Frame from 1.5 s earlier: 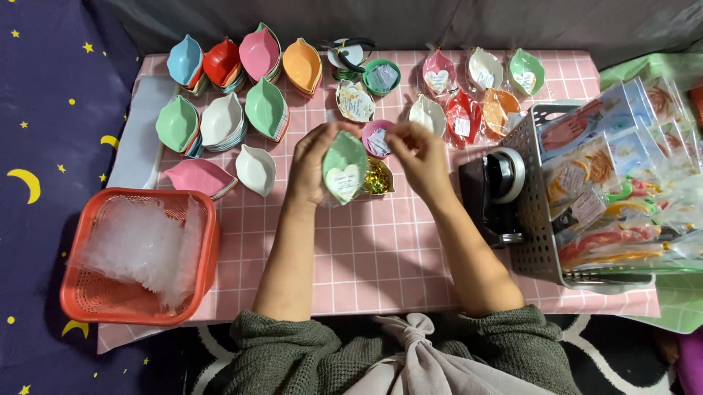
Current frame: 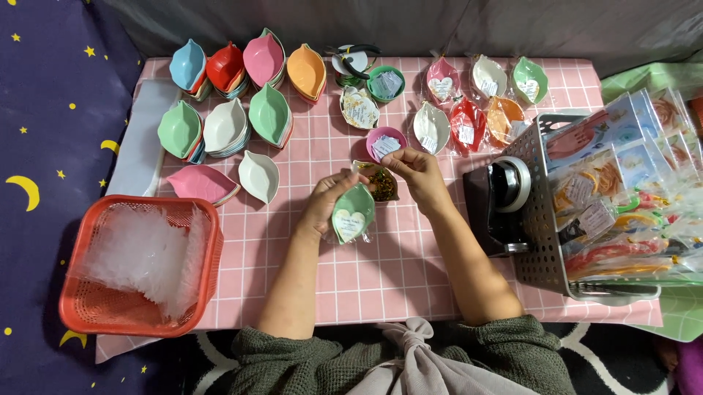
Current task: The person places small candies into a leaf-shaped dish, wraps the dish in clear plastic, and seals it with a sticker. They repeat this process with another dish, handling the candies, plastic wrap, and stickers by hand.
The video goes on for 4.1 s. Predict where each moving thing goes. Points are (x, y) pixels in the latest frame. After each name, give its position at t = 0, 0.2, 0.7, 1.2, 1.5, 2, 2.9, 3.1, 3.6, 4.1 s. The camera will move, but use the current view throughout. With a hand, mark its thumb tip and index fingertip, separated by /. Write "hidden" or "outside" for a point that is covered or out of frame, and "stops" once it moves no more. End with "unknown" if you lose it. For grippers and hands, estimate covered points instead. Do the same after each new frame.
green leaf-shaped dish with heart label in clear plastic bag: (353, 213) (341, 207) (321, 197) (323, 198) (326, 199) (339, 209) (330, 202) (329, 202) (333, 204) (345, 211)
left hand: (357, 177)/(366, 181) (343, 167)/(353, 169) (315, 160)/(327, 162) (320, 161)/(331, 163) (323, 162)/(334, 164) (345, 170)/(354, 175) (331, 166)/(341, 170) (331, 165)/(341, 169) (337, 168)/(346, 172) (356, 177)/(362, 181)
right hand: (377, 161)/(378, 161) (383, 164)/(385, 166) (380, 199)/(381, 194) (377, 188)/(380, 186) (381, 182)/(379, 179) (380, 174)/(377, 168) (366, 192)/(366, 184) (364, 192)/(365, 185) (378, 174)/(375, 168) (383, 167)/(383, 161)

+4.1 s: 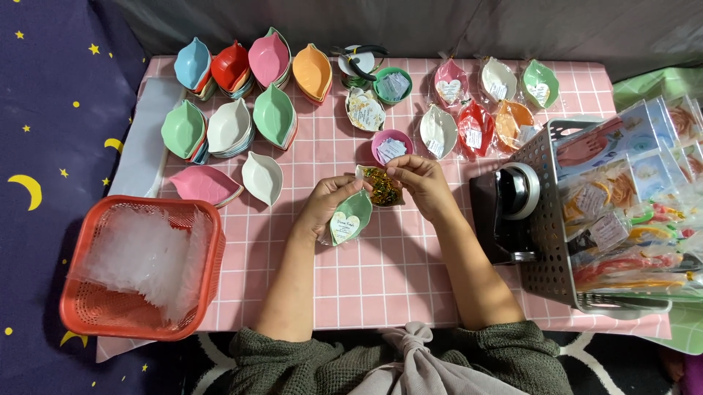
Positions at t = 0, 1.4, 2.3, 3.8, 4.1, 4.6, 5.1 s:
green leaf-shaped dish with heart label in clear plastic bag: (349, 216) (360, 213) (366, 210) (369, 221) (372, 225) (374, 226) (368, 219)
gold twist tie: (383, 171) (375, 190) (376, 186) (373, 191) (375, 194) (373, 199) (365, 186)
left hand: (361, 182)/(367, 186) (374, 187)/(378, 182) (371, 188)/(374, 179) (361, 190)/(369, 187) (365, 194)/(372, 192) (374, 196)/(378, 197) (358, 188)/(362, 183)
right hand: (389, 172)/(388, 165) (372, 199)/(376, 194) (381, 190)/(379, 185) (376, 191)/(374, 191) (382, 194)/(378, 192) (381, 197)/(379, 194) (372, 191)/(363, 183)

